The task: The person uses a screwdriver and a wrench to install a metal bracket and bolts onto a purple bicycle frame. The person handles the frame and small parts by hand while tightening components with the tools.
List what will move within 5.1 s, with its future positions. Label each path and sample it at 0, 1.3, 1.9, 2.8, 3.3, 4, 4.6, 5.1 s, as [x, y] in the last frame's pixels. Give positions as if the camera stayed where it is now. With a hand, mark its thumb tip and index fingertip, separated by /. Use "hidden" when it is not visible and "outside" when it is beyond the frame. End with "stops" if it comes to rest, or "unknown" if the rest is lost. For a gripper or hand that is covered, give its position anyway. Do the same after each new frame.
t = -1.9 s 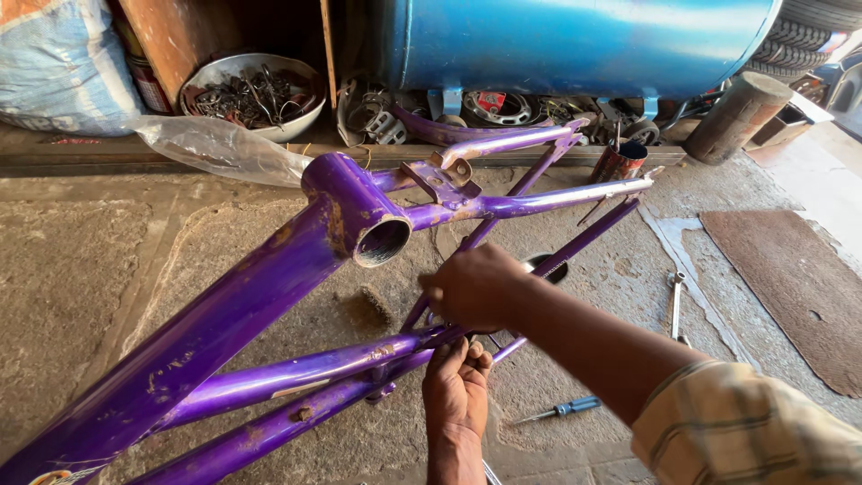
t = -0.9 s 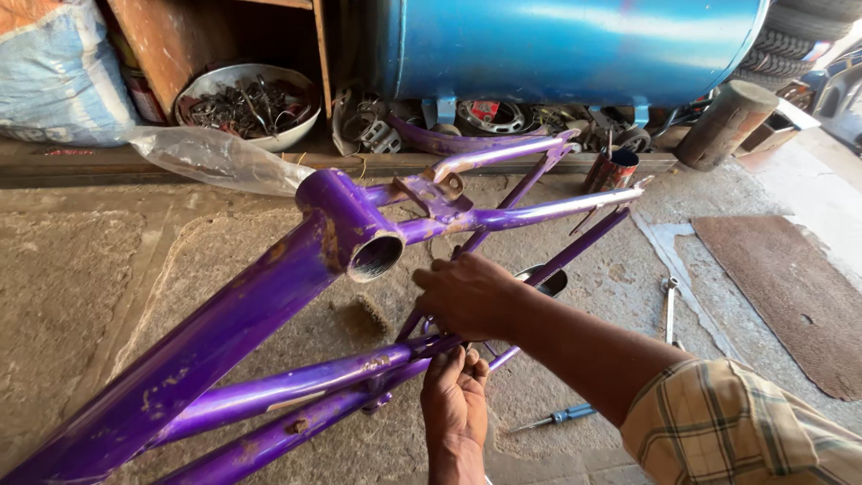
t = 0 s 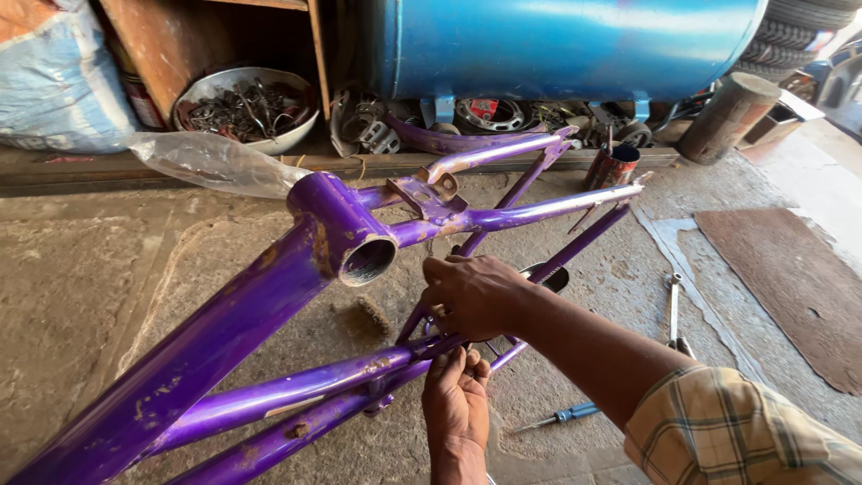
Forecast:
silver open-ended wrench: hidden hidden hidden hidden hidden [481, 384] [467, 350] [503, 363]
left hand: [457, 345]/[458, 341] [457, 349]/[458, 341] [458, 348]/[459, 342] [455, 351]/[457, 341] [429, 295]/[404, 293] [447, 267]/[453, 288] [464, 264]/[458, 274] [469, 266]/[460, 277]
right hand: [433, 320]/[431, 305] [429, 322]/[439, 313] [432, 321]/[441, 312] [441, 319]/[443, 310] [480, 436]/[487, 433] [486, 400]/[472, 401] [472, 362]/[470, 356] [501, 364]/[488, 367]

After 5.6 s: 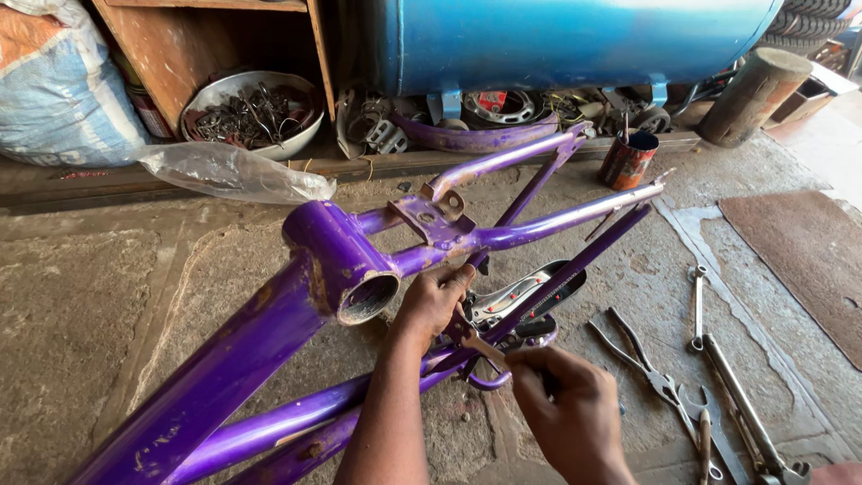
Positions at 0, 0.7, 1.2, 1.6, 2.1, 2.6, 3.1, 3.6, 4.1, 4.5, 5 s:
silver open-ended wrench: [496, 357] [494, 367] [476, 375] [477, 351] [495, 350] [496, 378] [473, 384] [476, 352] [469, 361] [450, 366] [481, 350]
right hand: [518, 369]/[508, 358] [487, 366]/[475, 377] [484, 392]/[478, 416] [486, 363]/[483, 374] [504, 347]/[484, 354] [497, 387]/[482, 377] [489, 394]/[488, 403] [494, 358]/[486, 350] [471, 380]/[475, 395] [441, 374]/[435, 397] [489, 358]/[500, 376]

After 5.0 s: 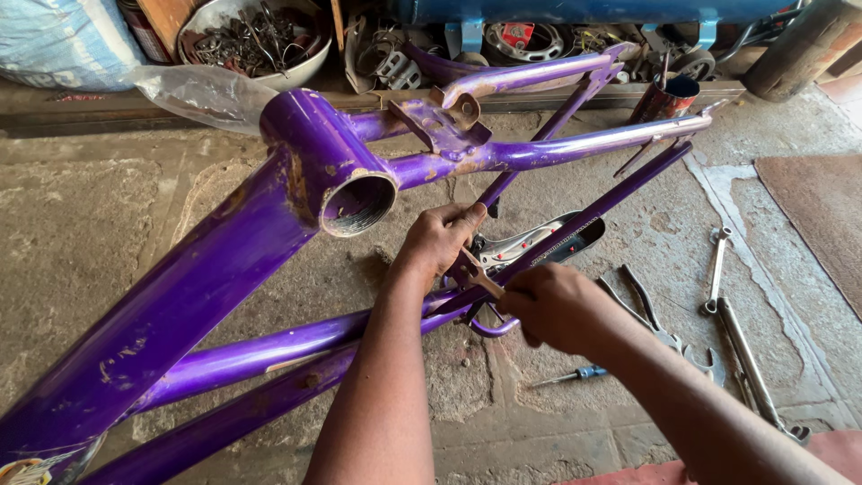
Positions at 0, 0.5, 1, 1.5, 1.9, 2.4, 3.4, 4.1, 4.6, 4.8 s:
silver open-ended wrench: [493, 290] [486, 289] [474, 308] [451, 304] [477, 310] [482, 296] [590, 245] [541, 289] stops
left hand: [484, 209]/[478, 223] [486, 208]/[478, 223] [486, 208]/[478, 226] [486, 208]/[479, 225] [488, 207]/[472, 239] [486, 206]/[475, 236] [483, 209]/[470, 244] stops
right hand: [501, 298]/[511, 318] [494, 298]/[500, 314] [470, 324]/[472, 335] [437, 319]/[430, 338] [484, 336]/[489, 352] [479, 312]/[481, 327] [544, 252]/[546, 250] [490, 301]/[504, 282] [493, 302]/[502, 288] [492, 301]/[501, 288]

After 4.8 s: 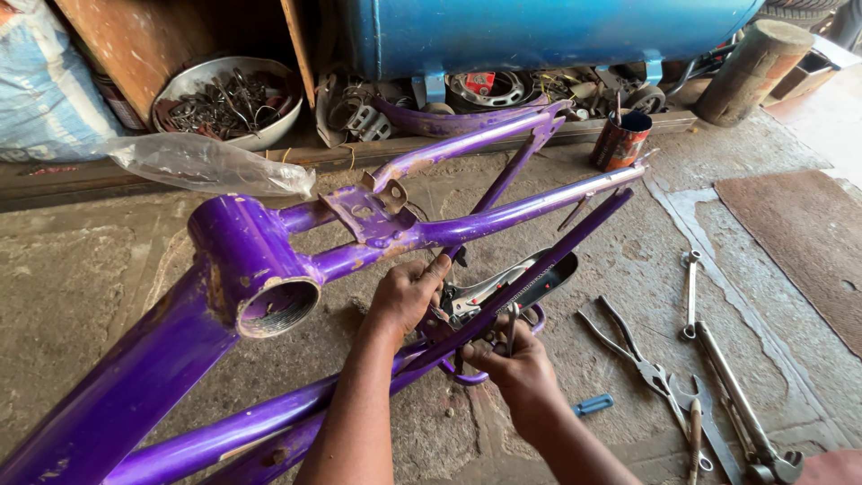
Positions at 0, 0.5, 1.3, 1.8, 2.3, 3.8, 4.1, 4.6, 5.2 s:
silver open-ended wrench: [510, 333] [503, 340] [494, 343] [510, 329] [508, 325] hidden [460, 394] [449, 369] [441, 358]
left hand: [449, 258]/[435, 296] [443, 255]/[437, 292] [445, 289]/[444, 288] [444, 291]/[443, 288] [452, 279]/[443, 294] [437, 257]/[434, 295] [442, 257]/[444, 286] stops
right hand: [464, 351]/[472, 337] [456, 348]/[465, 343] [461, 351]/[501, 330] [462, 348]/[516, 306] [492, 344]/[500, 310] [548, 354]/[539, 364] [479, 420]/[481, 435] [454, 390]/[450, 379] [436, 386]/[440, 402]

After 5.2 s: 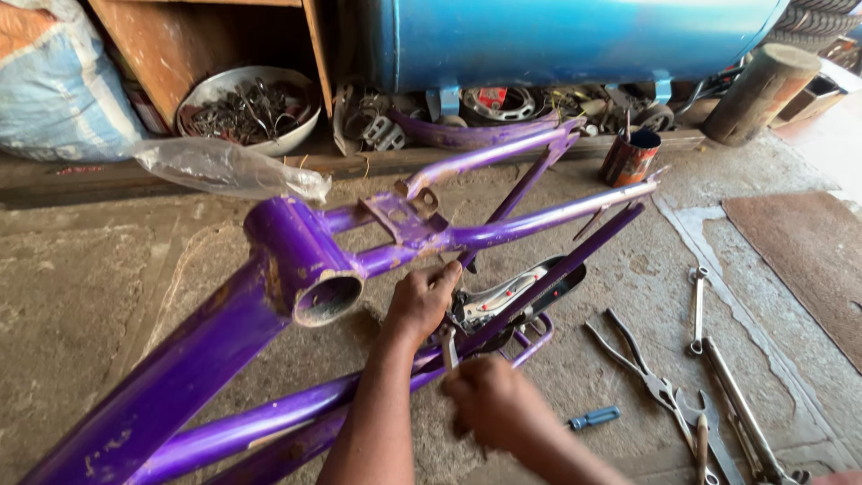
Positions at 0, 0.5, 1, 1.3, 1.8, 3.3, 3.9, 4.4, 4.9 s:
silver open-ended wrench: [451, 358] [429, 365] [431, 363] [464, 350] [463, 354] [441, 359] [428, 357] [461, 349] [435, 353]
right hand: [446, 384]/[449, 401] [419, 384]/[413, 406] [416, 380]/[412, 404] [466, 362]/[471, 378] [471, 360]/[479, 383] [432, 376]/[429, 395] [419, 369]/[408, 388] [464, 359]/[471, 381] [429, 372]/[424, 398]

